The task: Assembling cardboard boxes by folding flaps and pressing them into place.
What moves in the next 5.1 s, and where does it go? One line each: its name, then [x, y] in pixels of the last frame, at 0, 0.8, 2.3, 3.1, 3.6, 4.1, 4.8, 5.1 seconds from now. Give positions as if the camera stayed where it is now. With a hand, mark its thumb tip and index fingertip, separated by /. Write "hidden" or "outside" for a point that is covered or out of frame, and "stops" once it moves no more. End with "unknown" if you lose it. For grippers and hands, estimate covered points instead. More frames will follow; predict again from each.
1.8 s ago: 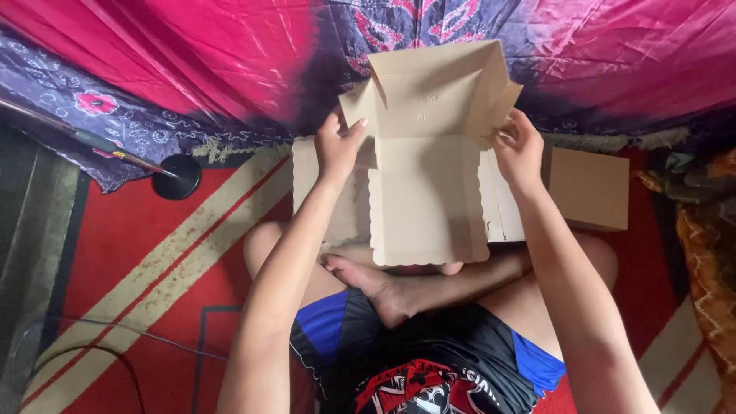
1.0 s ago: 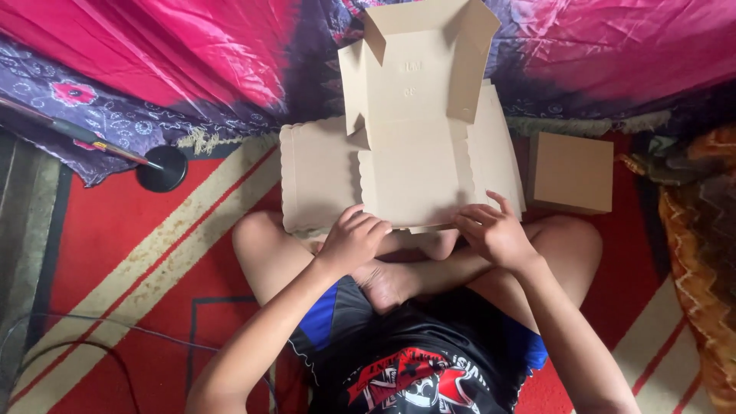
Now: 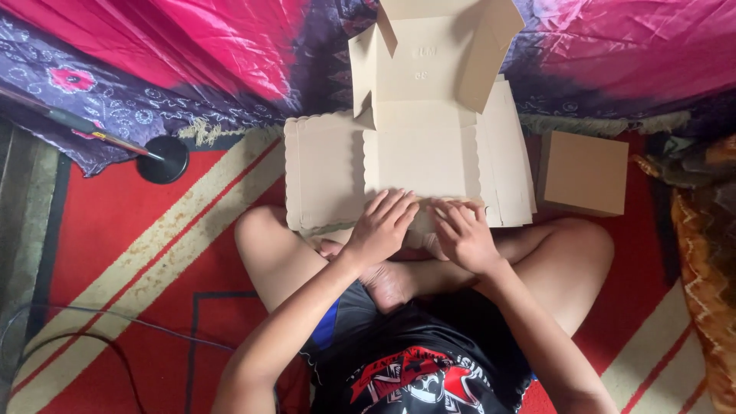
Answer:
left hand: [411, 217]/[420, 204] [399, 226]/[414, 203] [390, 228]/[408, 206] [374, 223]/[386, 210] [392, 234]/[398, 210] [408, 232]/[411, 207] [400, 226]/[397, 208] [403, 228]/[395, 208]
right hand: [439, 225]/[429, 213] [423, 229]/[419, 211] [418, 230]/[416, 212] [460, 215]/[457, 206] [441, 226]/[437, 212] [426, 226]/[423, 211] [469, 210]/[470, 206] [470, 210]/[472, 202]

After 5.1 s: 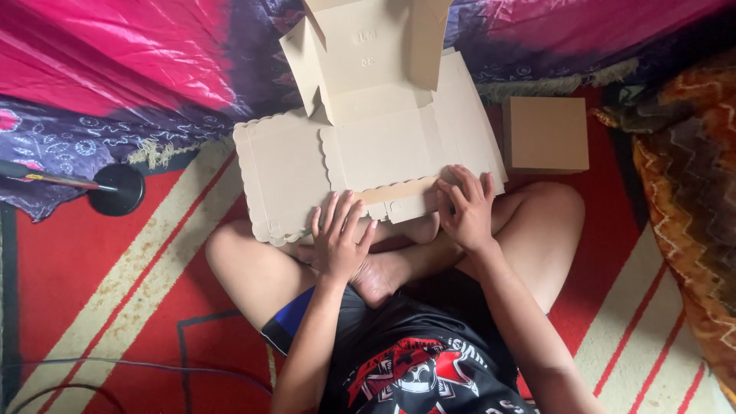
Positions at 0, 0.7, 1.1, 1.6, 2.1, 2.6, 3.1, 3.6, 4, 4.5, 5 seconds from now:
partly folded cardboard box with scalloped flaps: [376, 98] [373, 101] [373, 103] [371, 104] [369, 124] [357, 135] [361, 126] [367, 134] [375, 139] [387, 155] [389, 155]
left hand: [374, 222]/[363, 203] [357, 216]/[331, 193] [345, 220]/[342, 210] [340, 255]/[312, 236] [353, 228]/[355, 233] [333, 253]/[336, 254] [369, 253]/[365, 256] [389, 257]/[394, 254] [380, 257]/[384, 253] [362, 251]/[364, 247] [385, 282]/[378, 263]
right hand: [439, 192]/[439, 184] [456, 183]/[449, 173] [457, 188]/[448, 173] [455, 193]/[448, 181] [415, 243]/[413, 241] [400, 270]/[389, 262] [413, 258]/[405, 257] [419, 245]/[408, 235] [409, 254]/[402, 252] [395, 271]/[392, 268] [394, 263]/[392, 257]

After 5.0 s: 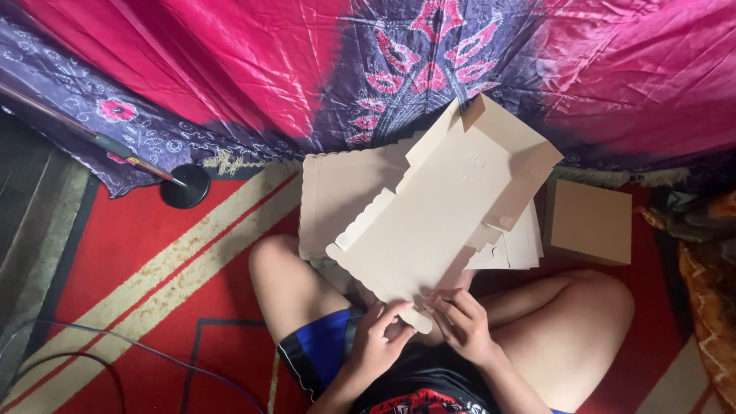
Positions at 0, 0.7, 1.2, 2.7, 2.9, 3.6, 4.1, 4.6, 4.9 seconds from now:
partly folded cardboard box with scalloped flaps: [443, 207] [453, 210] [447, 206] [484, 224] [484, 219] stops
left hand: [415, 326]/[412, 305] [412, 319]/[410, 315] [367, 284]/[367, 273] [379, 278]/[364, 256] [383, 280]/[370, 260] [369, 265]/[361, 249] [377, 286]/[372, 254] [380, 277]/[372, 255] [390, 283]/[377, 255]
right hand: [430, 308]/[429, 301] [438, 315]/[429, 306] [452, 278]/[448, 261] [458, 280]/[448, 269] [460, 274]/[456, 265] [456, 275]/[449, 270] stops

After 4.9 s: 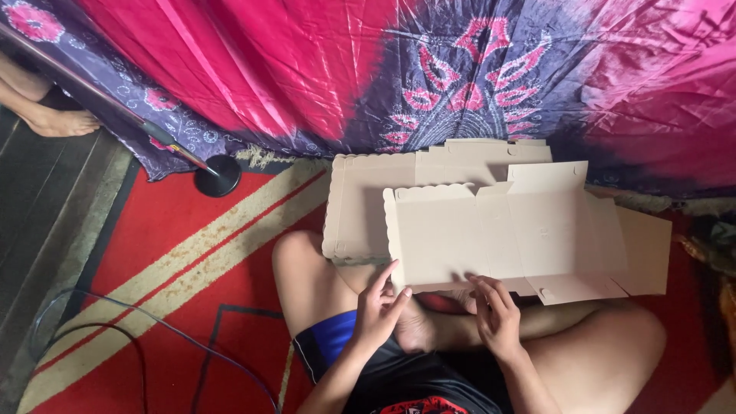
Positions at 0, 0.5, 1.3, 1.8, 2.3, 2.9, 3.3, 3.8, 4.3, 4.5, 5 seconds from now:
left hand: [409, 291]/[398, 262] [417, 300]/[412, 286] [418, 295]/[414, 293] [418, 291]/[416, 294] [420, 291]/[413, 284] [429, 298]/[417, 288] [427, 298]/[415, 289] [430, 302]/[417, 289] stops
right hand: [479, 292]/[471, 280] [482, 293]/[474, 281] [481, 295]/[482, 280] [474, 300]/[471, 285] [444, 316]/[438, 292] [443, 314]/[436, 293] [481, 290]/[476, 274] [440, 316]/[434, 293] [471, 298]/[463, 281] [483, 290]/[478, 273] [443, 316]/[436, 293]

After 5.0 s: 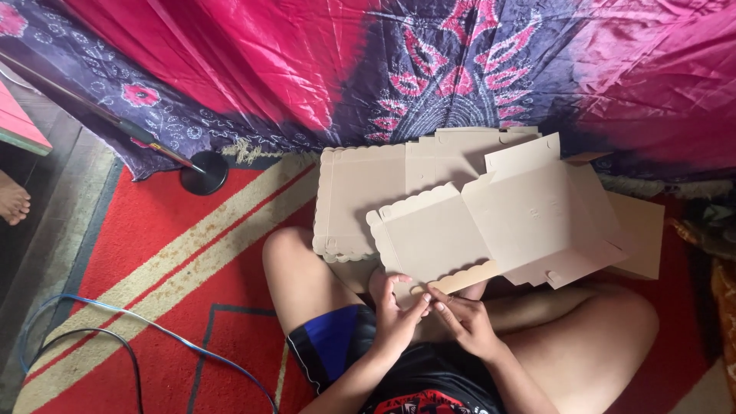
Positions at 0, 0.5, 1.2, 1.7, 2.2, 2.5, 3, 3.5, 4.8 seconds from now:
right hand: [439, 309]/[431, 287] [474, 283]/[470, 265] [477, 282]/[469, 266] [438, 309]/[431, 286] [476, 286]/[462, 276] [445, 303]/[435, 281] [466, 288]/[458, 269] [481, 280]/[473, 263] [488, 276]/[479, 259]

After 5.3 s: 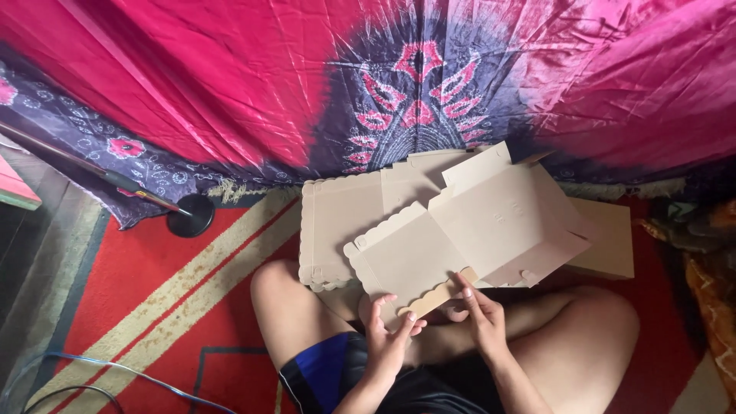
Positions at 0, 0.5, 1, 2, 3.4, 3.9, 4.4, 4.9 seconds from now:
partly folded cardboard box with scalloped flaps: [462, 230] [462, 231] [463, 230] [466, 229] [464, 230] [463, 234] [463, 235] [424, 237]
left hand: [413, 313]/[397, 298] [413, 317]/[401, 301] [413, 314]/[400, 297] [414, 312]/[400, 293] [381, 301]/[369, 277] [384, 305]/[361, 279] [396, 311]/[393, 302] [298, 275]/[284, 260]
right hand: [465, 290]/[454, 277] [468, 288]/[458, 274] [452, 300]/[440, 283] [434, 318]/[420, 298] [451, 297]/[451, 275] [450, 303]/[466, 301] [431, 327]/[427, 311] [451, 323]/[445, 307]

